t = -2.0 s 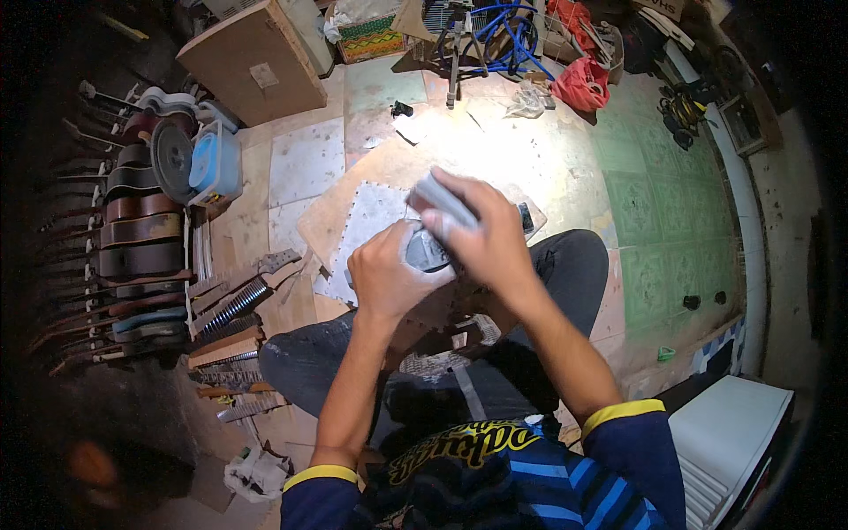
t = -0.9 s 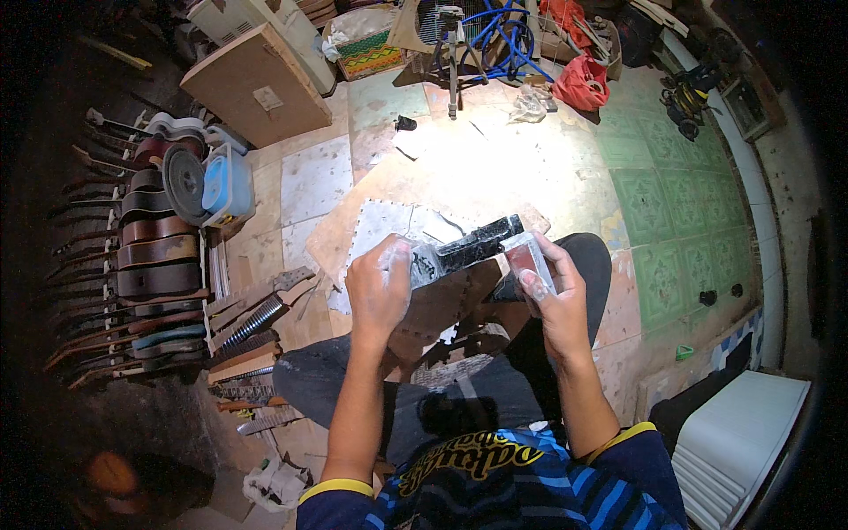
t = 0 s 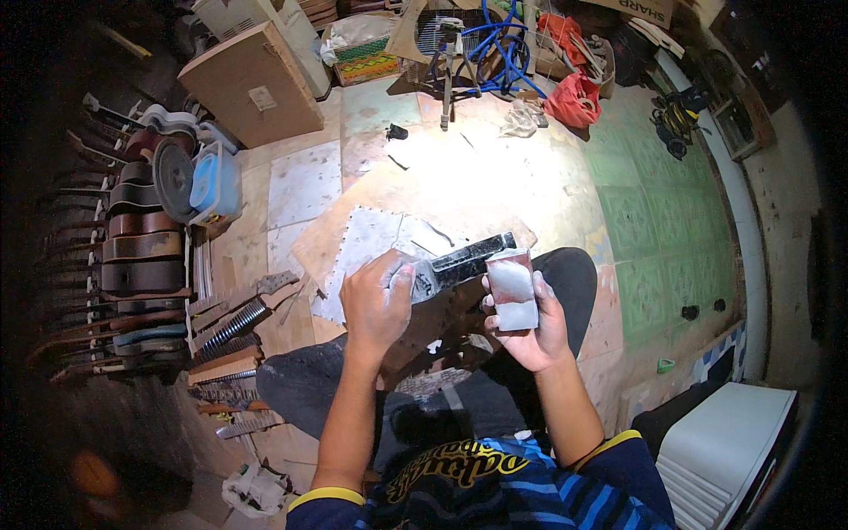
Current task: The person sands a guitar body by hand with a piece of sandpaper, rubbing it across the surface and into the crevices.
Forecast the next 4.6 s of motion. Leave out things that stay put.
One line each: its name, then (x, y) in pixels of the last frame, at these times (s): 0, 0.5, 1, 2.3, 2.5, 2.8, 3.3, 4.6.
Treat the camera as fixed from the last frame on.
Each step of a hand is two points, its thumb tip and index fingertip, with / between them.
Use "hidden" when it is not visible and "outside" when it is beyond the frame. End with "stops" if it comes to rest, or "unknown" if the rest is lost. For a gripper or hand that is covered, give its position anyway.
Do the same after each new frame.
black guitar body: (444, 273) (426, 290) (424, 298) (436, 281) (435, 278) (436, 279) (436, 275) (422, 282)
sandpaper-wrapped sanding block: (511, 291) (465, 283) (437, 274) (443, 341) (448, 320) (444, 329) (445, 314) (442, 285)
left hand: (408, 267)/(404, 267) (444, 302)/(419, 273) (435, 303)/(422, 277) (430, 304)/(414, 279) (436, 303)/(414, 277) (433, 305)/(412, 280) (438, 299)/(416, 276) (425, 290)/(415, 271)
right hand: (541, 272)/(498, 263) (456, 307)/(466, 258) (444, 305)/(433, 262) (448, 370)/(430, 339) (443, 352)/(435, 315) (449, 360)/(430, 330) (445, 346)/(434, 309) (448, 322)/(437, 277)

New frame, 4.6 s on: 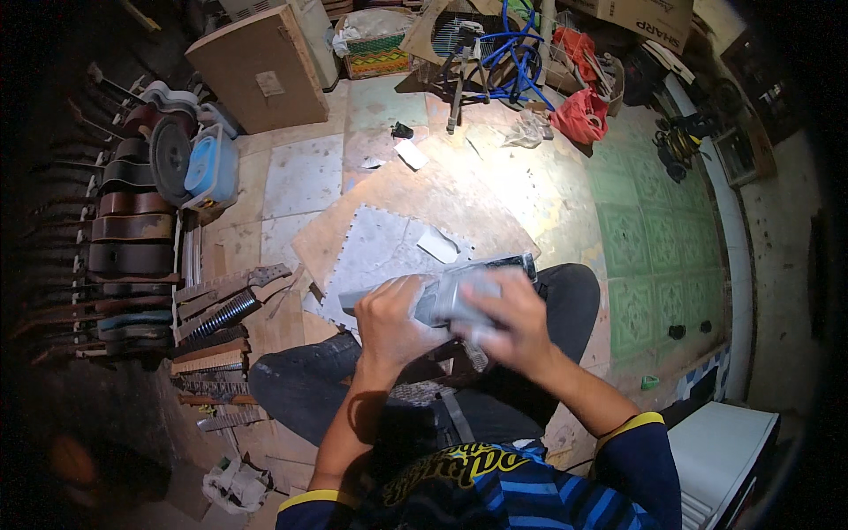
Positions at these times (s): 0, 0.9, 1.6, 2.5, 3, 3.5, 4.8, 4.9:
black guitar body: (437, 291) (449, 287) (428, 302) (454, 277) (455, 280) (455, 278) (446, 286) (446, 288)
sandpaper-wrapped sanding block: (461, 297) (446, 342) (452, 285) (514, 287) (511, 313) (505, 323) (479, 310) (481, 314)
left hand: (440, 300)/(431, 279) (439, 308)/(416, 278) (440, 306)/(425, 279) (432, 274)/(419, 263) (434, 277)/(419, 270) (446, 292)/(433, 258) (450, 306)/(442, 276) (451, 307)/(443, 277)
right hand: (462, 334)/(459, 290) (443, 372)/(433, 334) (445, 317)/(451, 272) (503, 299)/(514, 260) (500, 322)/(512, 285) (529, 312)/(497, 294) (465, 324)/(475, 288) (464, 323)/(475, 287)

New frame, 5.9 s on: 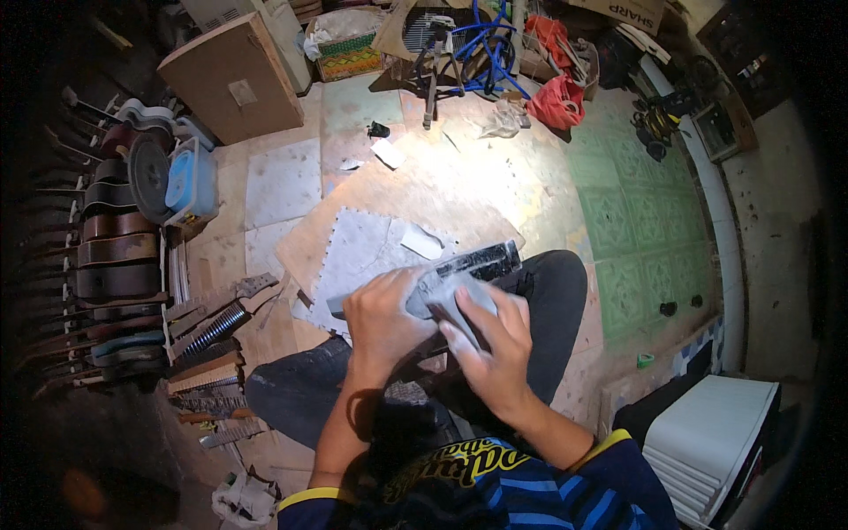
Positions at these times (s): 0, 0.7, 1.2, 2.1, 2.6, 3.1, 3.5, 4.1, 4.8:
black guitar body: (431, 282) (425, 301) (422, 298) (443, 285) (444, 284) (445, 284) (450, 287) (438, 289) (428, 286)
sandpaper-wrapped sanding block: (460, 307) (456, 277) (452, 283) (506, 322) (469, 334) hidden hidden hidden hidden
small folded sandpaper piece: hidden hidden hidden hidden hidden hidden hidden (499, 332) (506, 257)
left hand: (438, 303)/(428, 277) (431, 302)/(422, 272) (427, 301)/(419, 270) (421, 292)/(409, 277) (420, 282)/(411, 270) (414, 278)/(414, 270) (436, 299)/(423, 275) (443, 307)/(417, 274) (414, 299)/(391, 264)
right hand: (449, 324)/(457, 287) (442, 307)/(452, 267) (438, 309)/(447, 267) (493, 337)/(507, 296) (488, 317)/(458, 316) (410, 307)/(409, 295) (425, 309)/(424, 295) (502, 317)/(492, 309) (505, 277)/(490, 237)

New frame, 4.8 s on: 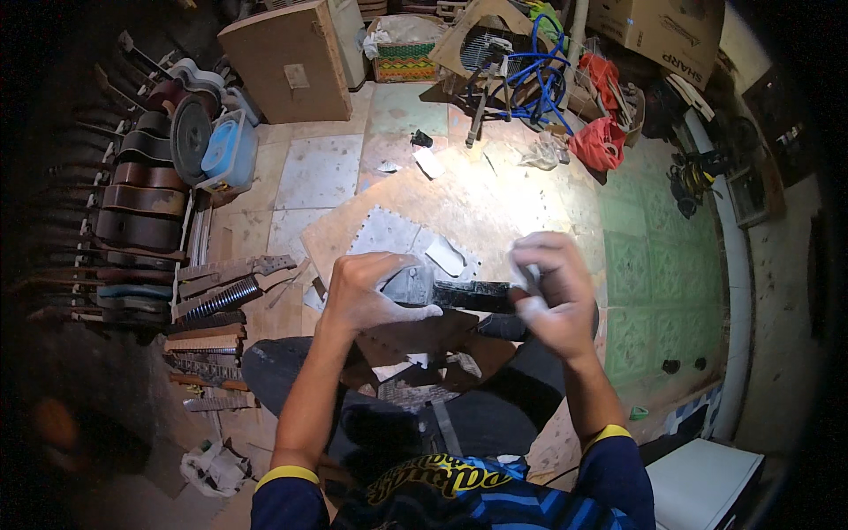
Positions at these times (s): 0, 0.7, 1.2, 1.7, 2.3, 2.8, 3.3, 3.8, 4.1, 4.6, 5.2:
black guitar body: (444, 294) (420, 300) (412, 298) (419, 293) (410, 298) (416, 294) (408, 302) (413, 304) (429, 287) (413, 291) (417, 287)
small folded sandpaper piece: (525, 278) (440, 283) (427, 307) (423, 318) (424, 300) (416, 321) (423, 311) (433, 305) (426, 314) (423, 286) (426, 306)
left hand: (428, 304)/(413, 267) (424, 306)/(416, 273) (420, 302)/(417, 272) (417, 300)/(415, 273) (420, 303)/(415, 275) (416, 298)/(415, 276) (422, 303)/(415, 279) (420, 306)/(415, 277) (415, 291)/(415, 265) stops
right hand: (520, 297)/(513, 257) (445, 322)/(429, 292) (437, 338)/(416, 311) (437, 327)/(418, 300) (439, 323)/(420, 294) (434, 338)/(409, 311) (440, 325)/(416, 297) (445, 331)/(424, 298) (435, 342)/(417, 312) (445, 322)/(420, 280) (446, 328)/(420, 289)

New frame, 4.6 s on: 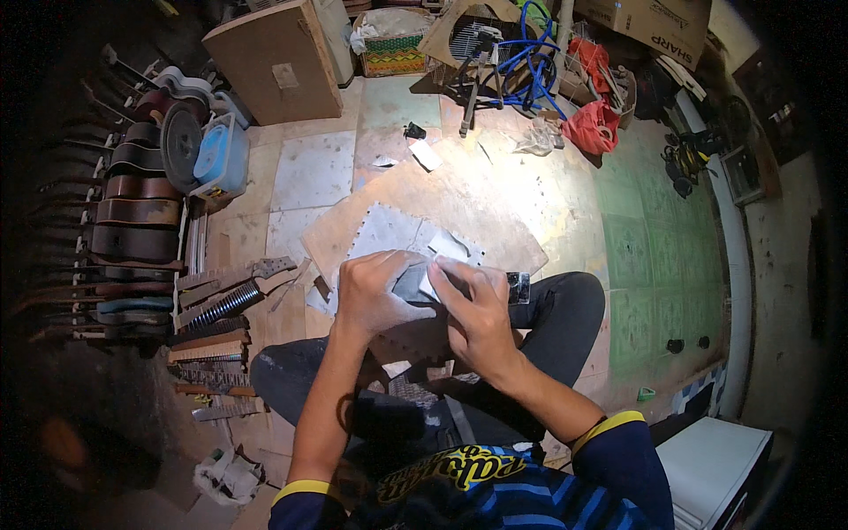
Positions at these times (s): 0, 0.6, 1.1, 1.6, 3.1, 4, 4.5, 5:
black guitar body: (421, 286) (425, 281) (417, 281) (412, 283) (438, 284) (440, 284) (437, 292) (418, 289)
small folded sandpaper piece: (432, 281) (436, 301) (429, 294) (425, 281) (456, 324) (499, 338) (480, 324) (455, 300)
left hand: (427, 293)/(420, 264) (426, 290)/(418, 261) (422, 290)/(415, 259) (419, 290)/(414, 261) (425, 296)/(409, 257) (422, 302)/(417, 289) (434, 305)/(422, 264) (424, 301)/(419, 268)
right hand: (456, 316)/(430, 275) (457, 322)/(431, 285) (451, 319)/(427, 280) (443, 314)/(422, 280) (470, 342)/(450, 317) (511, 328)/(483, 304) (468, 317)/(469, 308) (432, 295)/(443, 290)

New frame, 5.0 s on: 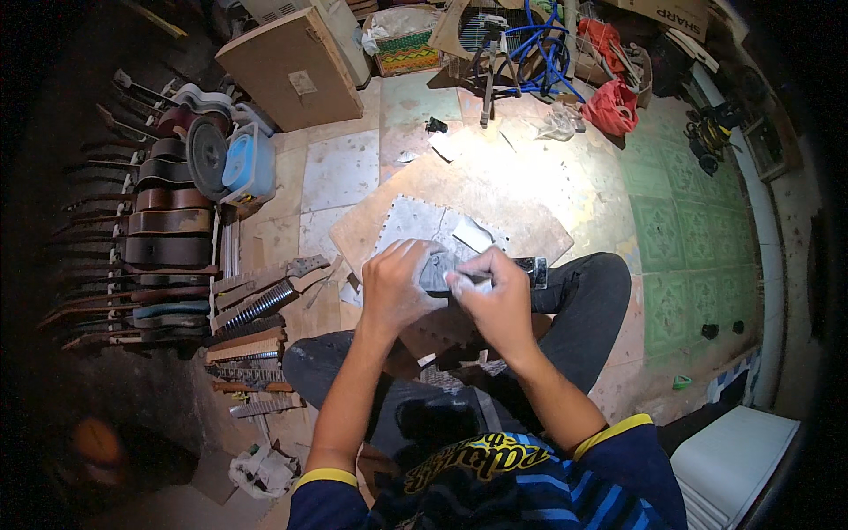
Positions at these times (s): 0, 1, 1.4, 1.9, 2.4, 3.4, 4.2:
black guitar body: (440, 273) (455, 265) (447, 267) stops
small folded sandpaper piece: (474, 281) (473, 287) (477, 254) (475, 250) (472, 265) (462, 291) (496, 250)
right hand: (452, 277)/(463, 273) (450, 275)/(465, 272) (449, 265)/(466, 261) (447, 258)/(461, 256) (445, 262)/(461, 259) (439, 280)/(457, 276) (471, 241)/(483, 242)

